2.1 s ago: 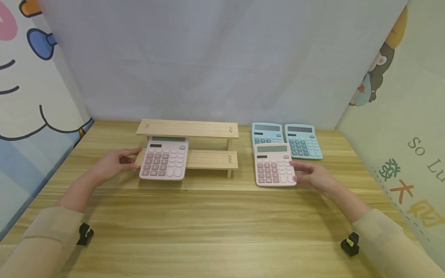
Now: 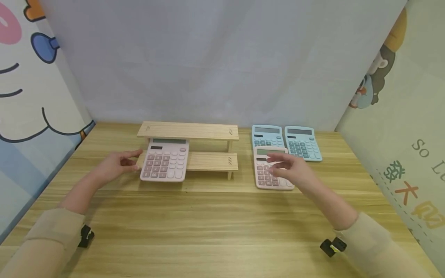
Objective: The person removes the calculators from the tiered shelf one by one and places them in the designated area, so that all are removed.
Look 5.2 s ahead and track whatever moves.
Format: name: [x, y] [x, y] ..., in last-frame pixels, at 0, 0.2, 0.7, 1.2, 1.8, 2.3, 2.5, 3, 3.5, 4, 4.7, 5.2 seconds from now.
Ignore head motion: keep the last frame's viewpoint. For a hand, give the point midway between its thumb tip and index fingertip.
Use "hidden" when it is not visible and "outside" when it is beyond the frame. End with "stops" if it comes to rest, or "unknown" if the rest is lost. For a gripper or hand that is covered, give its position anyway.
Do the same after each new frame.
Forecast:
pink calculator: [165, 160] [165, 160] [165, 160] [165, 160] [165, 160] [165, 160] [165, 160] [167, 161] [168, 164] [174, 167] [181, 166] [195, 163]
right hand: [262, 162] [254, 158] [231, 155] [206, 167] [190, 171] [184, 167] [184, 167] [186, 167] [188, 170] [194, 172] [203, 168] [217, 165]

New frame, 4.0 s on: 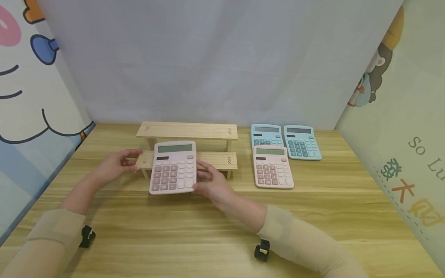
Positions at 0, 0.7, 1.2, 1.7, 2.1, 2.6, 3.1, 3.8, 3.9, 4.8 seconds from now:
pink calculator: [174, 167] [181, 166] [195, 163] [213, 154] [230, 148] [252, 144] [272, 145] [300, 149] [303, 150] [314, 160]
right hand: [194, 172] [203, 168] [216, 165] [234, 158] [250, 153] [269, 151] [288, 152] [315, 157] [317, 157] [327, 164]

